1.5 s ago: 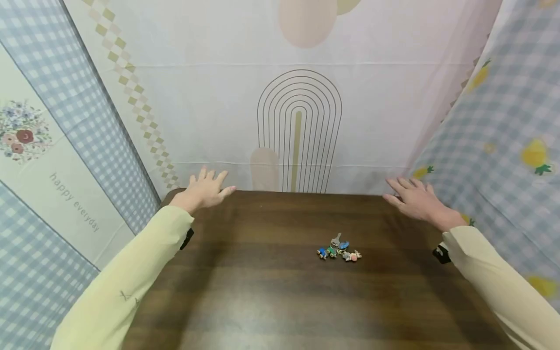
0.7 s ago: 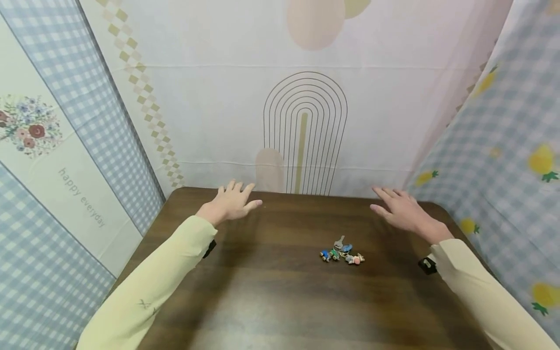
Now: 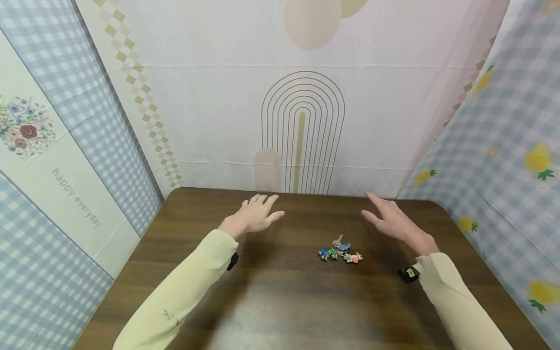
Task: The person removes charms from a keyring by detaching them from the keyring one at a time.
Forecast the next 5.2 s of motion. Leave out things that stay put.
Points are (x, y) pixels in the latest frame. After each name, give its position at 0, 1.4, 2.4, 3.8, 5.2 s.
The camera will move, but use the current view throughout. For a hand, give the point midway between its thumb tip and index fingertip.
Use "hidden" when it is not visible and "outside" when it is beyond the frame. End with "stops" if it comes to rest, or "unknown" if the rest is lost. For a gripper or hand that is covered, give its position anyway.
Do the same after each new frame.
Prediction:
keyring with key and colorful charms: (340, 251) (340, 251) (336, 257) (331, 264) (326, 248)
left hand: (283, 203) (314, 226) (330, 259) (326, 264) (324, 245)
right hand: (365, 201) (342, 233) (335, 250) (334, 261) (334, 236)

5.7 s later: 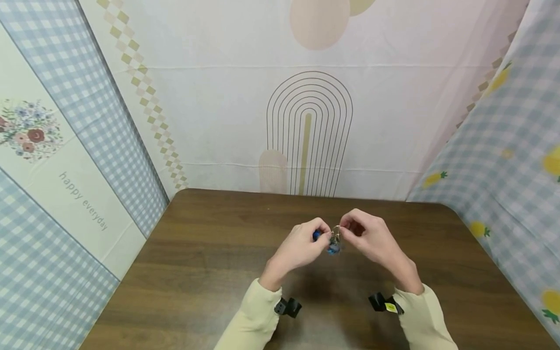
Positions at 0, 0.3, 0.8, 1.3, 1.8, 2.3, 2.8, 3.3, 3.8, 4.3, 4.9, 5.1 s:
keyring with key and colorful charms: (333, 240) (330, 240) (327, 242) (324, 242) (333, 240) (329, 244) (322, 250) (320, 245) stops
left hand: (332, 235) (328, 234) (325, 235) (322, 232) (328, 232) (326, 237) (320, 237) (318, 235) stops
right hand: (343, 228) (341, 229) (337, 232) (336, 230) (340, 227) (338, 230) (334, 233) (332, 239) (330, 239) (325, 241) stops

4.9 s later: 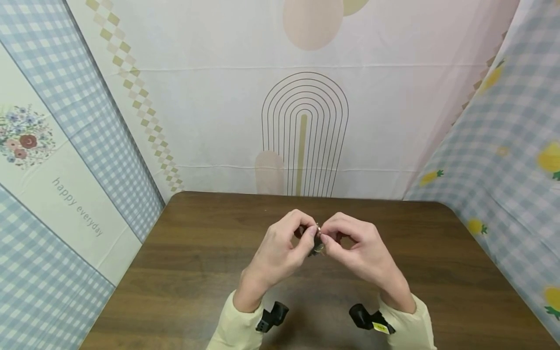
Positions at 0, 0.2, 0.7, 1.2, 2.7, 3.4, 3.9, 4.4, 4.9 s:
left hand: (316, 231) (316, 231) (316, 233) (319, 233) (321, 242) stops

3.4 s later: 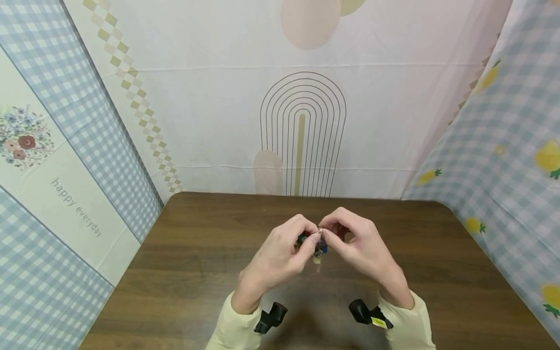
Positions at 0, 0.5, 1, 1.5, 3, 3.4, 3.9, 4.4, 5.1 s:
small green charm: (302, 240) (305, 242) (303, 242) (304, 242) (303, 242) (303, 245) (301, 249) (296, 253) (283, 237)
left hand: (320, 239) (322, 241) (321, 241) (321, 241) (320, 241) (320, 242) (317, 247) (311, 252) (299, 236)

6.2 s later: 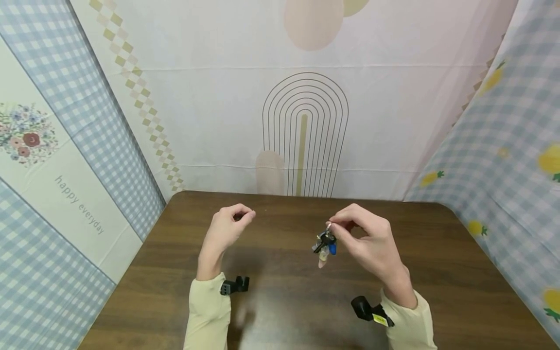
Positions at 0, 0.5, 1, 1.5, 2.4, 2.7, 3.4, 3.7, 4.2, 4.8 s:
small green charm: (246, 227) (237, 230) (236, 239) (235, 244) stops
left hand: (257, 215) (240, 221) (240, 230) (238, 236) (237, 223) (244, 215) (292, 227) (303, 233) (319, 243) (318, 243)

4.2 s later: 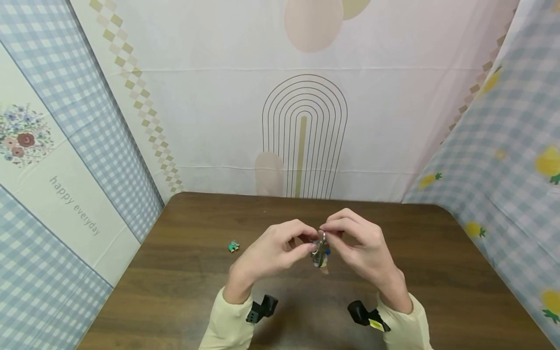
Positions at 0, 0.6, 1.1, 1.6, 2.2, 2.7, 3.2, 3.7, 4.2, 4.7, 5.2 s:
keyring with key and colorful charms: (321, 251) (318, 249) (320, 253) (323, 253) (322, 252) (318, 249) (312, 244) (315, 244) (313, 241) (314, 245) (318, 245)
left hand: (319, 245) (318, 245) (318, 248) (321, 248) (323, 234) (319, 232) (312, 230) (312, 231) (311, 231) (316, 228) (319, 231)
right hand: (326, 231) (324, 232) (326, 231) (323, 233) (325, 231) (322, 231) (322, 237) (324, 239) (322, 239) (320, 242) (323, 238)

